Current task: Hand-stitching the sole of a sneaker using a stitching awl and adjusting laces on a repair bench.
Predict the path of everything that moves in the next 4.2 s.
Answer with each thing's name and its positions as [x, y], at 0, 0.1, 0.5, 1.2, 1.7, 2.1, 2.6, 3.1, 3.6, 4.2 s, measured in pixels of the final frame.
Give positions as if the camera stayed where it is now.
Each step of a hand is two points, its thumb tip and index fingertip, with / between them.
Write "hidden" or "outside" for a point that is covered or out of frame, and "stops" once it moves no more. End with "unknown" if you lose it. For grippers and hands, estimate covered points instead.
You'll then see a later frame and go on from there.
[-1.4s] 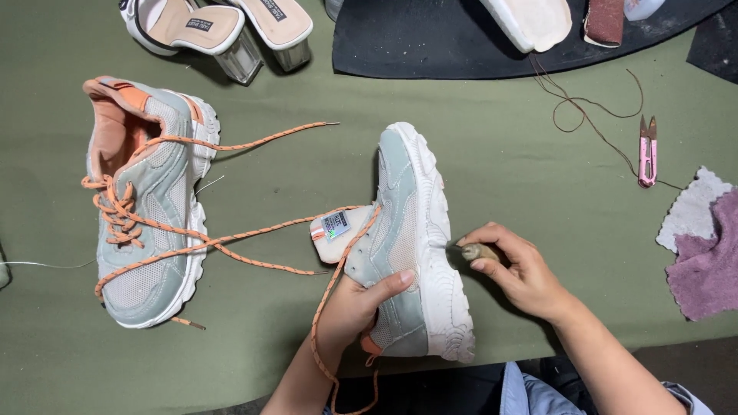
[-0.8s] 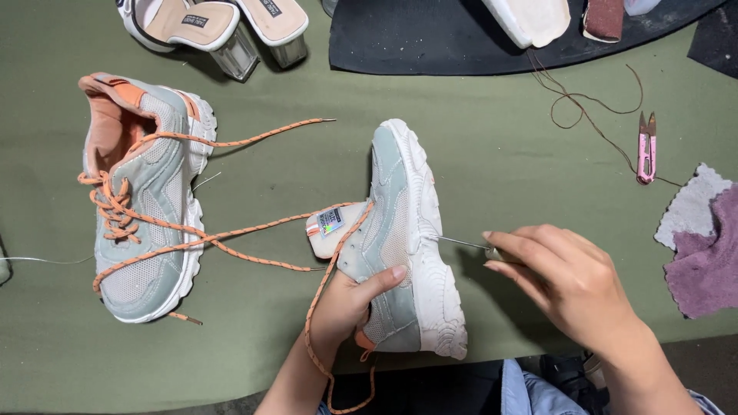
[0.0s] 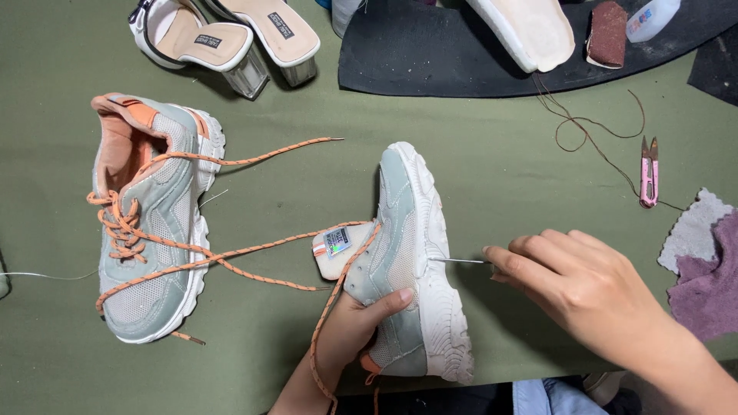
mint and grey sneaker with orange laces: [407, 265] [406, 265] [408, 265] [410, 264] [408, 264] [407, 260] [414, 266] [411, 263] [420, 277] [413, 291]
stitching awl with wooden handle: [494, 266] [492, 269] [477, 281] [494, 270] [489, 267] [473, 276] [471, 280] [632, 261] [538, 340] [506, 355]
left hand: [407, 292]/[393, 245] [406, 291]/[391, 244] [408, 290]/[393, 242] [409, 292]/[395, 244] [409, 292]/[397, 246] [407, 292]/[394, 246] [411, 293]/[400, 252] [410, 287]/[393, 236] [421, 295]/[400, 239] [407, 369]/[406, 283]
right hand: [501, 271]/[493, 256] [496, 277]/[491, 258] [474, 293]/[469, 274] [501, 272]/[494, 257] [494, 274]/[488, 256] [473, 286]/[464, 269] [472, 289]/[463, 270] [653, 265]/[642, 247] [505, 346]/[515, 332] [462, 369]/[488, 345]

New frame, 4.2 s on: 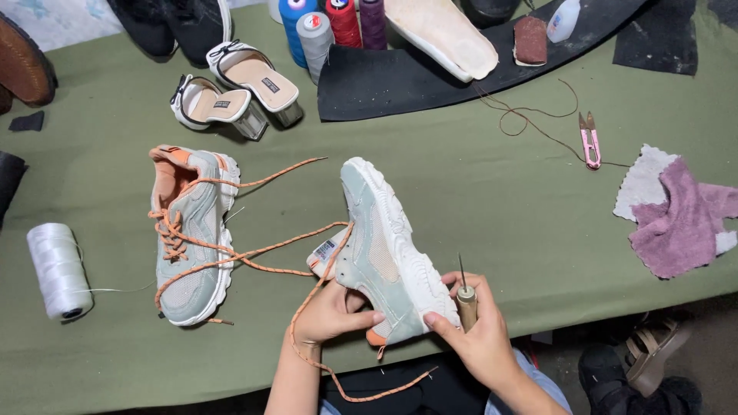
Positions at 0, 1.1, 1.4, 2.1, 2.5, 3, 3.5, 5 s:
mint and grey sneaker with orange laces: [383, 256] [388, 254] [386, 251] [423, 229] [444, 220] stops
stitching awl with wooden handle: [466, 299] [461, 296] [460, 298] [514, 275] [510, 248] [519, 225] [513, 227] [500, 222]
left hand: [382, 315]/[379, 252] [367, 320]/[370, 296] [400, 326]/[399, 297] [392, 269]/[383, 222] [201, 170]/[219, 141] [434, 244]/[431, 247] [442, 214]/[450, 203] [451, 220]/[448, 221]
right hand: [430, 314]/[453, 294] [423, 311]/[448, 291] [423, 313]/[448, 292] [472, 283]/[492, 264] [487, 252]/[497, 241] [491, 231]/[509, 228] [472, 230]/[497, 231] [486, 230]/[491, 199]

